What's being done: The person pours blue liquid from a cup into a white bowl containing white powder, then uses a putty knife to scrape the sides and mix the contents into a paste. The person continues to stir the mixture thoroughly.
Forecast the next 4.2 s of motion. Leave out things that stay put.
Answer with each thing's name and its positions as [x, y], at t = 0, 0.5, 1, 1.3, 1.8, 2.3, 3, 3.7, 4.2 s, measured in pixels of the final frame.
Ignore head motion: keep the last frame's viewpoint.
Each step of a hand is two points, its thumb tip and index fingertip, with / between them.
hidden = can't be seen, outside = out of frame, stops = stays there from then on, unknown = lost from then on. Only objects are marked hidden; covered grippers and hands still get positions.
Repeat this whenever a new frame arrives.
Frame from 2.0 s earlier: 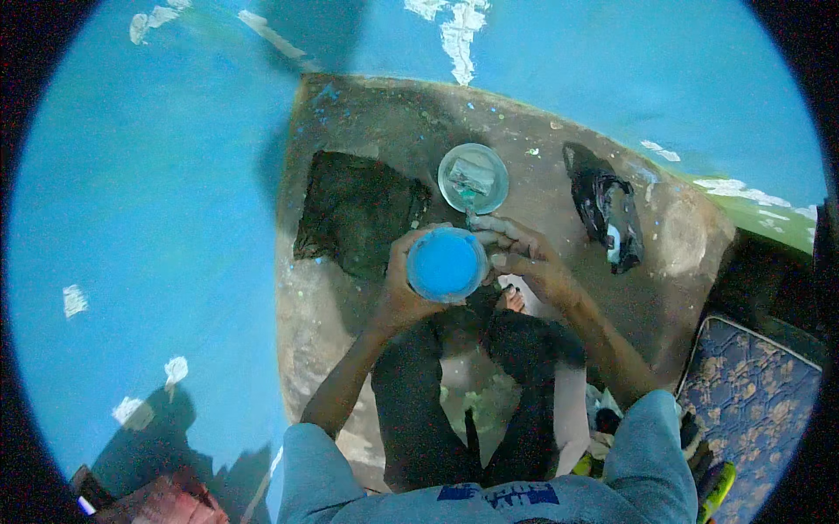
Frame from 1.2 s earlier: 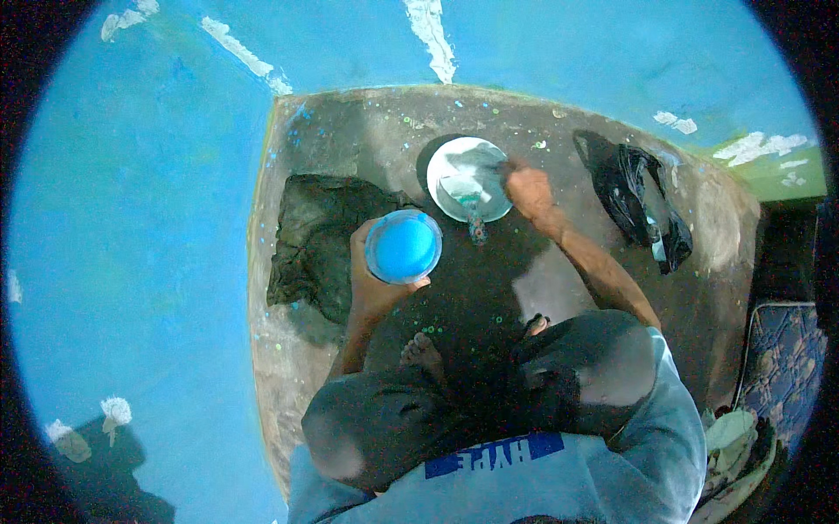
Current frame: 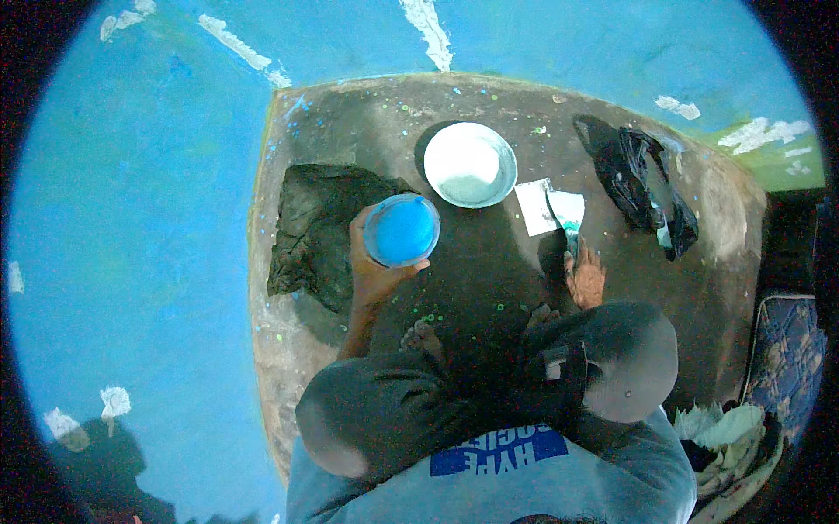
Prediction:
clear plastic cup: [401, 231] [408, 223] [434, 195] [447, 189] [451, 190] [453, 194] [455, 195] [451, 197] [453, 202]
white bowl: [469, 165] [473, 179] [485, 187] stops
left hand: [430, 262]/[375, 207] [436, 255]/[386, 200] [451, 223]/[418, 171] [463, 213]/[433, 165] [469, 208]/[440, 167] [469, 209]/[443, 170] [476, 206]/[459, 177] [470, 204]/[461, 181] [470, 224]/[440, 182]
right hand: [570, 250]/[590, 231] [508, 201]/[514, 196] [526, 220]/[532, 200] [523, 226]/[525, 202] [525, 240]/[526, 221] [521, 246]/[521, 230] [519, 253]/[519, 236] [517, 256]/[515, 241] [513, 256]/[511, 237]

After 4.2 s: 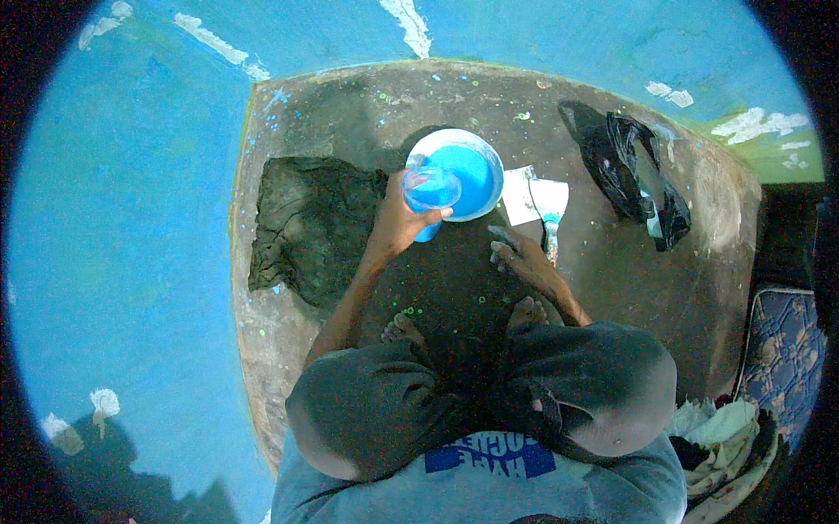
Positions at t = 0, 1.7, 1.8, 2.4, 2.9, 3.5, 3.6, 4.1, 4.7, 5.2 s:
clear plastic cup: [430, 193] [556, 111] [560, 108] [557, 92] stops
white bowl: [459, 174] [459, 174] [459, 174] [455, 174] [452, 175] [452, 183] [459, 188] [473, 185] [536, 171] [574, 187]
long light-blue plastic strip: [653, 225] [653, 225] [653, 225] [653, 225] [653, 225] [649, 197] [662, 196] [657, 192] [679, 191] [692, 194]
left hand: [447, 214]/[416, 172] [457, 258]/[434, 226] [452, 255]/[432, 226] [421, 209]/[412, 201] [420, 204]/[412, 199] [417, 212]/[411, 205] [421, 219]/[416, 212] [431, 219]/[429, 202] [474, 191]/[474, 181] [538, 199]/[530, 190]
right hand: [494, 248]/[492, 228] [553, 125]/[587, 78] [553, 118]/[587, 74] [551, 105]/[584, 78] [611, 217]/[622, 200] [646, 218]/[650, 219] [648, 208]/[651, 215] [638, 204]/[643, 195] [640, 197]/[645, 186] [655, 204]/[662, 218]

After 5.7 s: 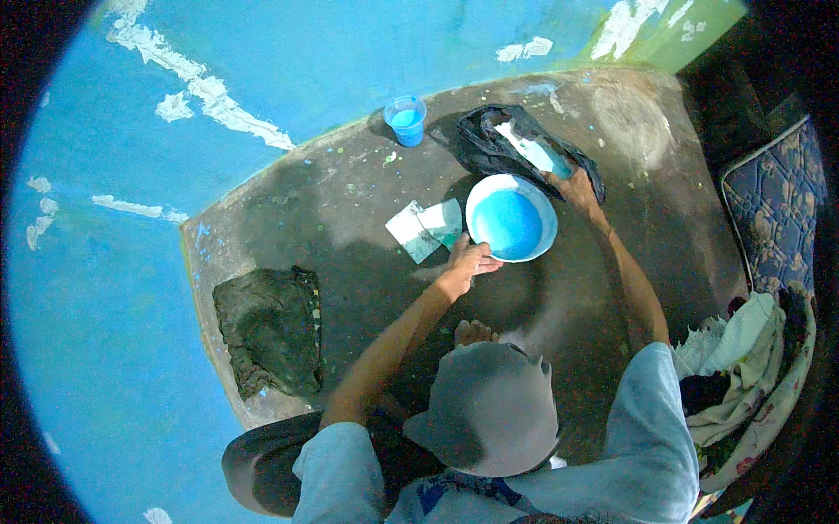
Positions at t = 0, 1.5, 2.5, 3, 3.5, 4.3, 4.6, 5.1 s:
white bowl: [510, 219] [511, 224] [515, 225] [516, 225] [499, 226] [396, 199] [366, 198] [351, 200]
long light-blue plastic strip: [540, 155] [532, 144] [552, 187] [536, 256] [522, 239] [408, 212] [377, 197] [369, 200]
left hand: [489, 246]/[485, 237] [492, 133]/[474, 132] [472, 213]/[470, 205] [477, 225]/[469, 213] [462, 233]/[455, 224] [381, 233]/[377, 221] [361, 228]/[363, 220] [349, 227]/[353, 216]
right hand: [545, 176]/[555, 165] [535, 172]/[551, 174] [549, 223]/[584, 207] [540, 285]/[566, 262] [533, 268]/[557, 238] [448, 232]/[462, 190] [420, 214]/[430, 175] [419, 209]/[424, 173]

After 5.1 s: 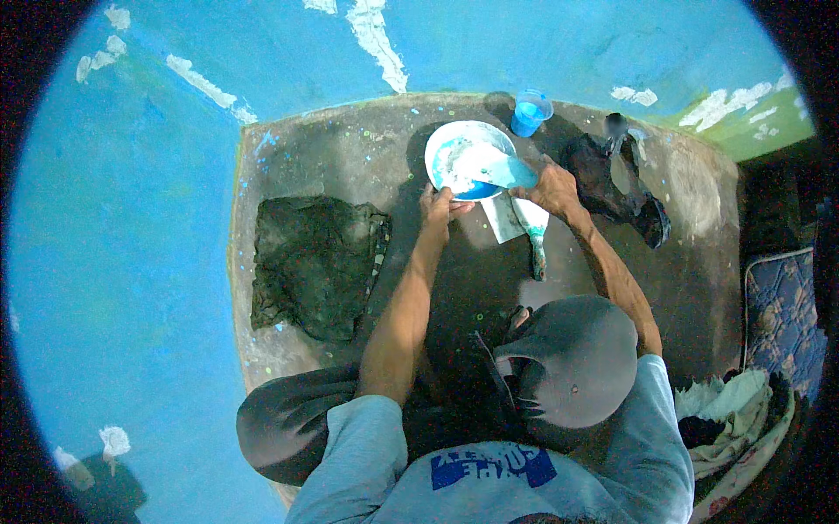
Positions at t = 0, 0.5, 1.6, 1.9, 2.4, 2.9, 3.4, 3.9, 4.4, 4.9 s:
white bowl: [471, 161] [459, 158] [453, 162] [452, 163] [452, 163] [466, 162] stops
long light-blue plastic strip: [498, 168] [502, 165] [483, 150] [482, 153] [633, 165] [628, 190] [635, 199] [626, 199] [608, 185] [625, 186]
left hand: [449, 186]/[451, 178] [440, 187]/[436, 177] [436, 189]/[434, 183] [434, 189]/[430, 186] [417, 174]/[413, 174] [470, 160]/[469, 158] [467, 166]/[467, 164] stops
right hand: [518, 195]/[529, 165] [528, 195]/[534, 157] [526, 178]/[506, 148] [520, 189]/[513, 152] [653, 198]/[644, 201] [641, 206]/[651, 206] [642, 221]/[650, 211] [624, 218]/[632, 207] [616, 203]/[621, 191] [627, 211]/[636, 196]

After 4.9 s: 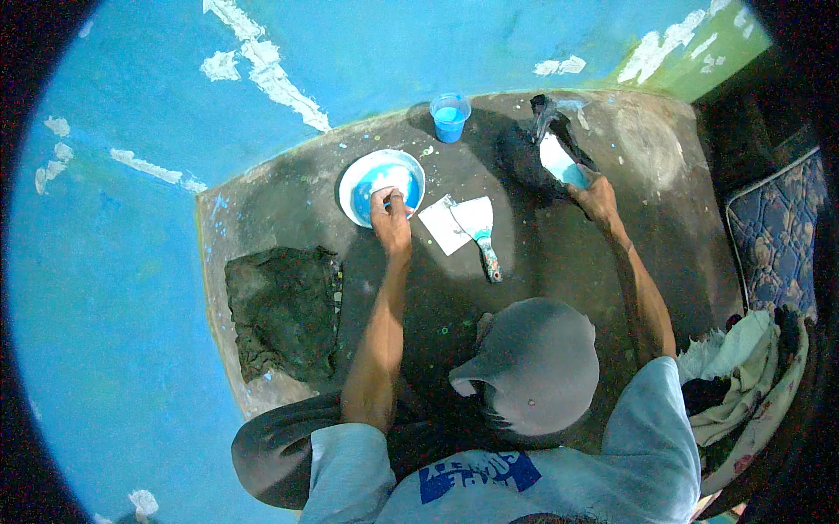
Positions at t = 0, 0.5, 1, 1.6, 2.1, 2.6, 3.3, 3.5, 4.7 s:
long light-blue plastic strip: [562, 162] [572, 163] [581, 169] [589, 171] [557, 165] [444, 185] [400, 189] [394, 187] [376, 190]
left hand: [395, 192]/[394, 190] [390, 193]/[391, 192] [384, 194]/[384, 192] [359, 205]/[360, 200] [348, 219]/[345, 216] [350, 213]/[346, 212] stops
right hand: [570, 187]/[577, 169] [580, 192]/[591, 173] [592, 202]/[607, 181] [604, 209]/[620, 181] [578, 209]/[591, 173] [469, 219]/[480, 177] [428, 205]/[421, 173] [424, 201]/[416, 173] [407, 171]/[374, 166]

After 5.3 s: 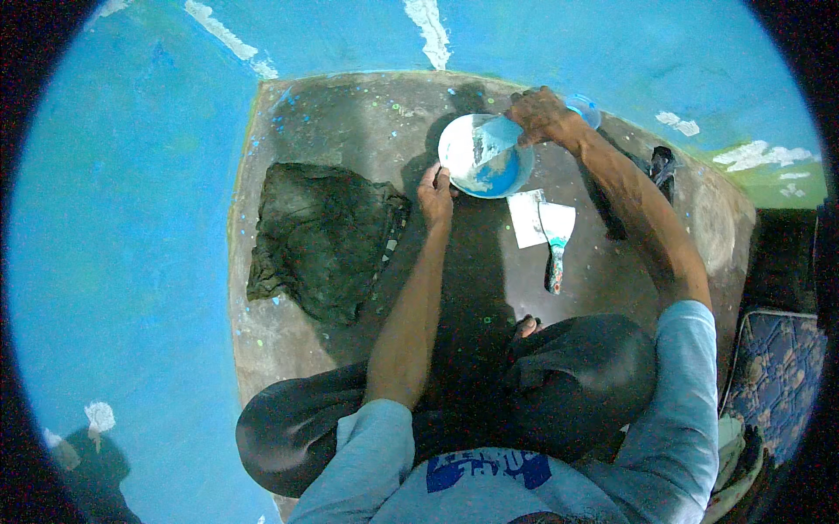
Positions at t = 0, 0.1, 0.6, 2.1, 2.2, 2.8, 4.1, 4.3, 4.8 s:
long light-blue plastic strip: [493, 139] [501, 140] [531, 141] [513, 171] [515, 168] [525, 173] [540, 203] stops
right hand: [523, 139]/[513, 119] [529, 139]/[523, 121] [577, 147]/[574, 139] [537, 199]/[548, 230] [536, 198]/[548, 228] [547, 199]/[546, 221] [562, 221]/[543, 246] stops

